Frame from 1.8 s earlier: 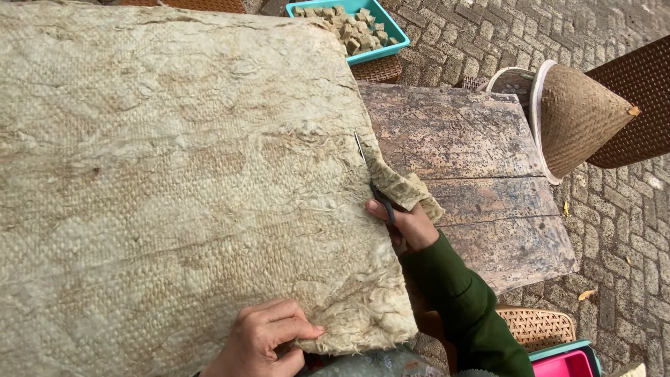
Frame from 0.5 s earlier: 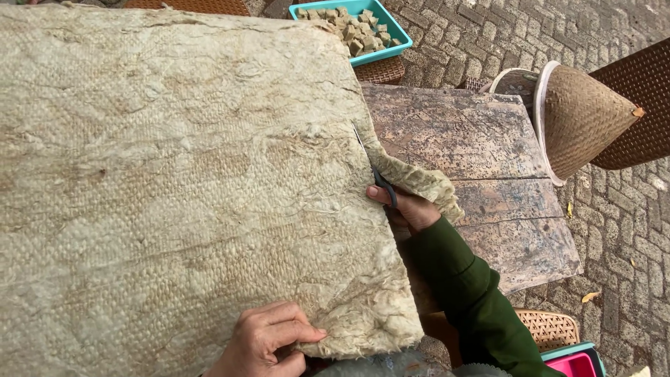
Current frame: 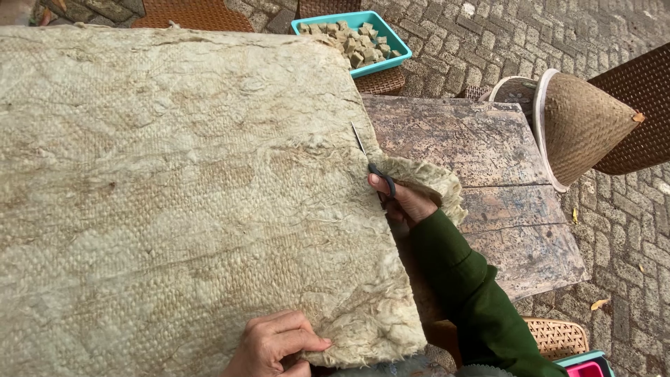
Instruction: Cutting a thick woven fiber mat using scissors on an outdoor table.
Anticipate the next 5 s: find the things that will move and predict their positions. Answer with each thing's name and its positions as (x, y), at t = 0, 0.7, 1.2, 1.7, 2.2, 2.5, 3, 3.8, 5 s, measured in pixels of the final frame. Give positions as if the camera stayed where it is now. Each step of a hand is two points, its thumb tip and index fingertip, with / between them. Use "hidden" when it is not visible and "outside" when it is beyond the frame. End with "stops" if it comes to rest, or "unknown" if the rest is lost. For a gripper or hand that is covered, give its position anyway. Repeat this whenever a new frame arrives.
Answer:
black-handled scissors: (372, 167) (379, 184) (366, 161) (371, 158) (364, 157) (369, 158) (363, 152) (358, 149) (367, 153)
left hand: (303, 353)/(320, 345) (303, 359)/(320, 344) (306, 355)/(320, 343) (305, 354)/(319, 344) (316, 353)/(318, 343) (308, 355)/(313, 344) (310, 354)/(316, 344) (318, 354)/(318, 348) (300, 366)/(302, 364)
right hand: (373, 177)/(380, 186) (378, 192)/(385, 199) (367, 173)/(366, 173) (373, 171)/(368, 175) (361, 173)/(362, 167) (366, 172)/(363, 168) (358, 166)/(356, 158) (353, 163)/(351, 160) (377, 160)/(376, 171)

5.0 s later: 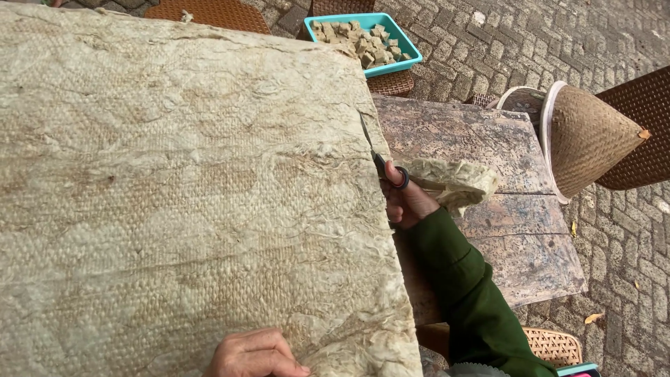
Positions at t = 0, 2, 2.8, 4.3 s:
black-handled scissors: (377, 158) (425, 223) (380, 145) (373, 146)
left hand: (298, 374)/(300, 371) outside (279, 361)/outside (302, 376)/outside
right hand: (386, 166)/(384, 177) (462, 222)/(428, 270) (378, 153)/(391, 179) (365, 160)/(370, 174)

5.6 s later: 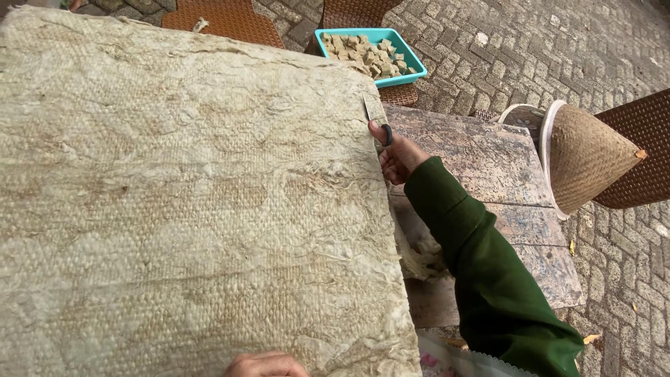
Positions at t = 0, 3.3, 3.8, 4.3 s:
black-handled scissors: (375, 123) (365, 119) (365, 126) (442, 153)
right hand: (373, 125)/(384, 162) (357, 124)/(373, 146) (357, 139)/(364, 156) (431, 178)/(417, 186)

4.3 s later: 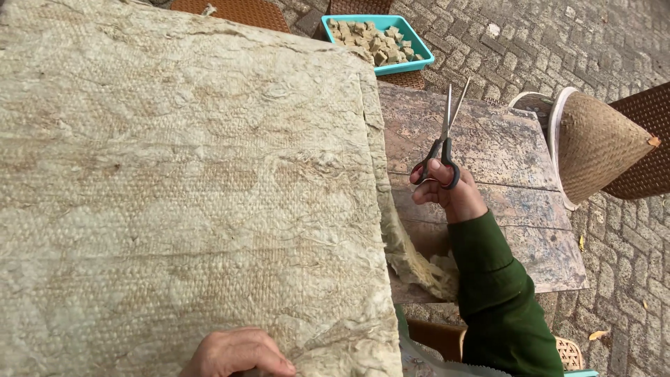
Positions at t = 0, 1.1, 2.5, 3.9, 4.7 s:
black-handled scissors: (445, 138) (441, 83) (392, 187) (351, 229) (346, 207)
thick beige fiber mat: (192, 192) (203, 186) hidden (184, 189) (178, 189)
left hand: (282, 372)/(288, 368) (283, 366)/(295, 351) unknown
right hand: (433, 164)/(420, 172) (412, 91)/(420, 97) (369, 220)/(387, 205) (345, 253)/(329, 270) (334, 230)/(330, 245)

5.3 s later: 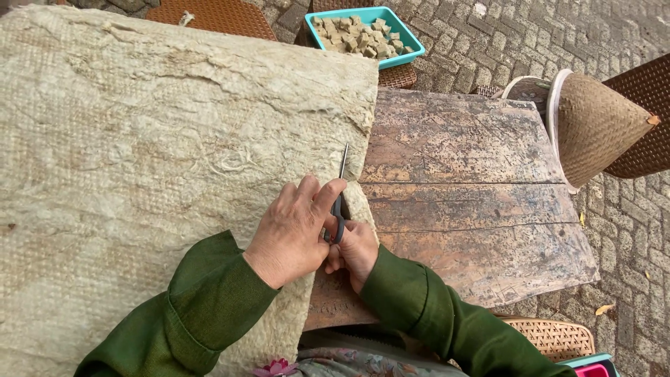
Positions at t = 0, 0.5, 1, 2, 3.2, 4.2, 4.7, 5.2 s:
black-handled scissors: (340, 193) (338, 190) (339, 186) (341, 182) (341, 177) (342, 173) (341, 179) (344, 169)
right hand: (328, 219)/(317, 234) (327, 212)/(326, 229) (326, 207)/(331, 224) (330, 197)/(332, 213) (334, 193)/(331, 209) (341, 182)/(334, 207) (332, 195)/(327, 207) (337, 175)/(330, 198)

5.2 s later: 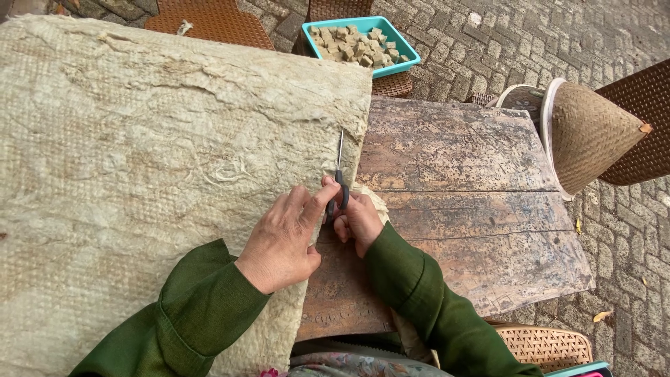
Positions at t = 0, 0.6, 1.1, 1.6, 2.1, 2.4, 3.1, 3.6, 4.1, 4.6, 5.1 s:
black-handled scissors: (339, 175) (338, 177) (340, 172) (339, 171) (338, 170) (338, 171) (340, 172) (339, 166) (339, 170) (344, 162) (339, 166)
right hand: (332, 181)/(326, 203) (331, 196)/(325, 205) (335, 183)/(326, 199) (331, 183)/(325, 200) (331, 184)/(325, 199) (329, 184)/(322, 197) (331, 186)/(323, 194) (333, 170)/(331, 197) (331, 188)/(330, 202) (341, 168)/(334, 197) (332, 182)/(332, 197)

